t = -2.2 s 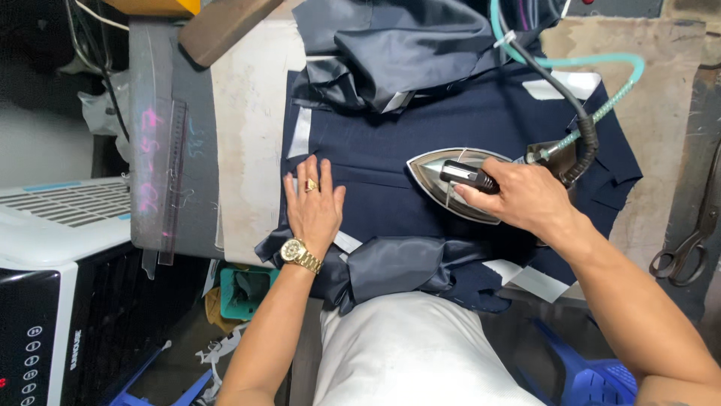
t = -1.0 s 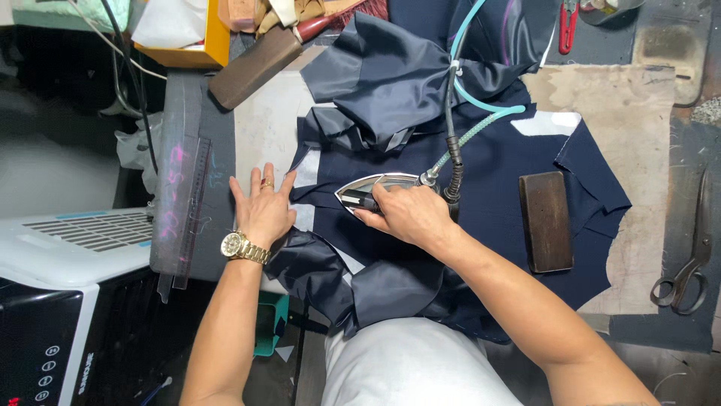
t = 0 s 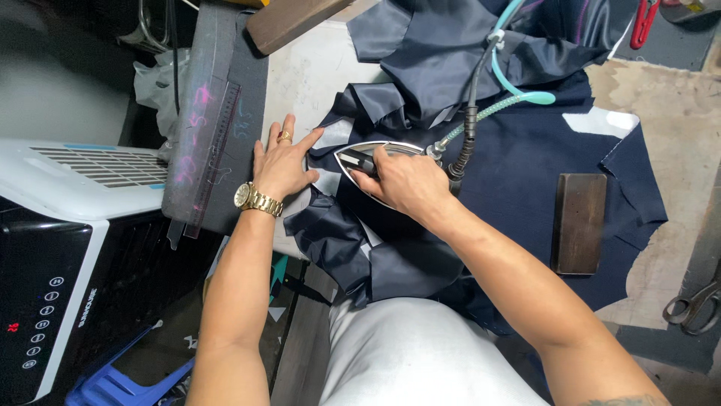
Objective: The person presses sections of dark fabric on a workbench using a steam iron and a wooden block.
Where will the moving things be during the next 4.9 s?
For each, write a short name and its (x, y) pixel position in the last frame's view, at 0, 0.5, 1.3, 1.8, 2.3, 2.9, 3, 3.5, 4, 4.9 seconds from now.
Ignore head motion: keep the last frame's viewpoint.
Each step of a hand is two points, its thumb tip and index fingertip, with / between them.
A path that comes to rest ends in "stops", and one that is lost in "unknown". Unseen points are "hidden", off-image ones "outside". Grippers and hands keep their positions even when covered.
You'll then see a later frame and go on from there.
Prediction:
steam iron: (390, 169) (485, 195) (416, 174) (388, 166) (511, 199) (464, 189) (450, 186) (409, 164) (421, 176) (473, 193)
left hand: (317, 176)/(322, 129) (318, 176)/(322, 130) (295, 144)/(290, 126) (278, 151)/(272, 136) stops
right hand: (357, 177)/(388, 171) (461, 203)/(494, 201) (382, 183)/(413, 178) (355, 175)/(382, 167) (487, 207)/(519, 204) (437, 203)/(469, 194) (422, 198)/(453, 190) (375, 172)/(406, 165) (389, 182)/(418, 173) (446, 206)/(477, 197)

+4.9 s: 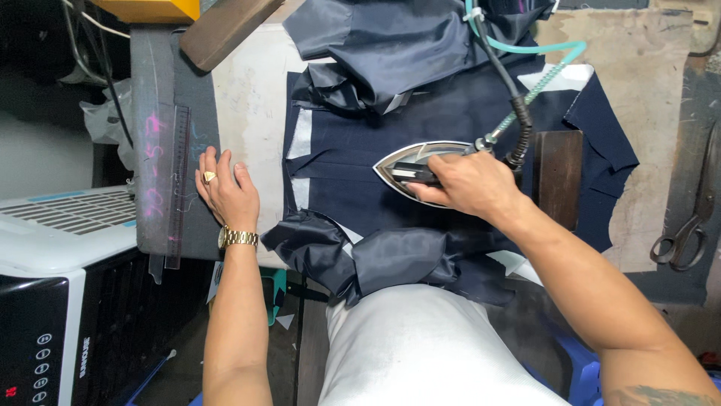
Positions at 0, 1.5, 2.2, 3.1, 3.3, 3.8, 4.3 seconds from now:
steam iron: (437, 173) (410, 168) (441, 171) (365, 161) (371, 165) (471, 177) (411, 174)
right hand: (413, 191)/(442, 176) (384, 182)/(407, 164) (414, 189)/(445, 175) (330, 181)/(358, 164) (340, 180)/(366, 163) (450, 190)/(482, 177) (383, 191)/(410, 175)

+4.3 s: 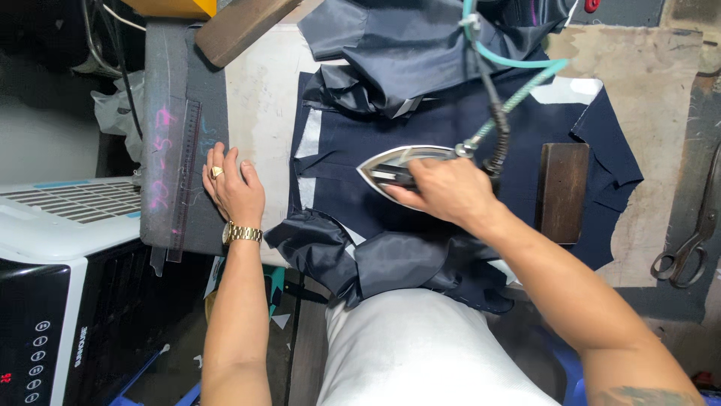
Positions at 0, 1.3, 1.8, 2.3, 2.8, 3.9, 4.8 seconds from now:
steam iron: (419, 177) (567, 167) outside (711, 48) stops
dark rectangular wooden block: (563, 193) (563, 193) (563, 193) (563, 193) (483, 189) (468, 178) (354, 159)
left hand: (246, 164)/(236, 151) (243, 162)/(237, 152) (243, 168)/(236, 154) (241, 164)/(233, 150) (243, 163)/(235, 150) (243, 163)/(235, 151) (358, 182)/(375, 152)
right hand: (390, 193)/(418, 179) (587, 145)/(600, 144) outside (595, 141)/(637, 142) (478, 210)/(477, 183) (466, 202)/(464, 180) (508, 199)/(519, 189)

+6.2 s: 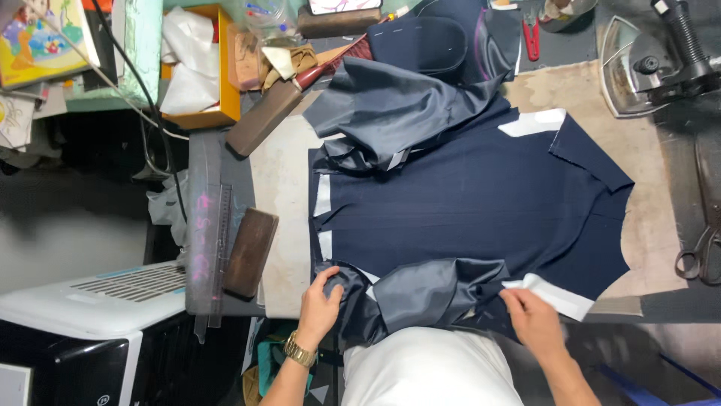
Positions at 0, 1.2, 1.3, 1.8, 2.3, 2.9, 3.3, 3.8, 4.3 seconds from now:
left hand: (338, 287)/(338, 270) (331, 243)/(323, 199) (332, 244)/(326, 199) (336, 241)/(328, 194) (332, 238)/(326, 191) (342, 243)/(337, 193) (344, 255)/(341, 198) (341, 253)/(334, 196) (340, 254)/(335, 197)
right hand: (505, 297)/(502, 297) (465, 210)/(490, 183) (477, 212)/(503, 184) (488, 240)/(512, 204) (416, 219)/(439, 186) (383, 303)/(378, 273) (368, 240)/(368, 217) (409, 251)/(422, 218) (414, 282)/(410, 271)

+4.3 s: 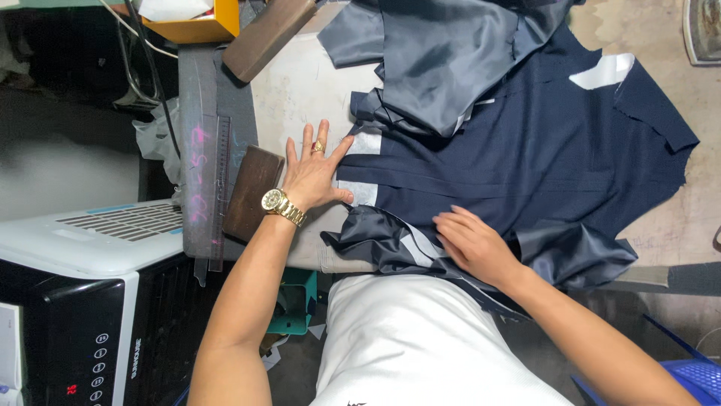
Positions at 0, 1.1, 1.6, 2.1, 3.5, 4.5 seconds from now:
left hand: (354, 203)/(351, 138) (341, 208)/(342, 139) (341, 209)/(339, 137) (339, 209)/(335, 138) (338, 209)/(335, 138) (334, 210)/(333, 139)
right hand: (435, 238)/(432, 226) (427, 178)/(446, 147) (355, 175)/(355, 152) (344, 194)/(344, 162) (392, 192)/(396, 175) (336, 204)/(332, 176)

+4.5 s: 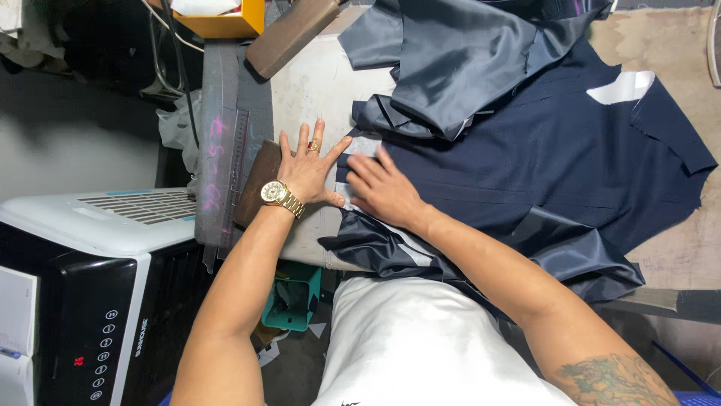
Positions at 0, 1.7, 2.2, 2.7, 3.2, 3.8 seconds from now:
steam iron: (715, 47) (715, 47) (630, 125) (551, 197) (401, 183) (358, 172)
left hand: (345, 207)/(350, 137) (350, 201)/(354, 134) (352, 201)/(355, 136) (351, 210)/(353, 142) (346, 209)/(351, 141) (287, 198)/(272, 176)

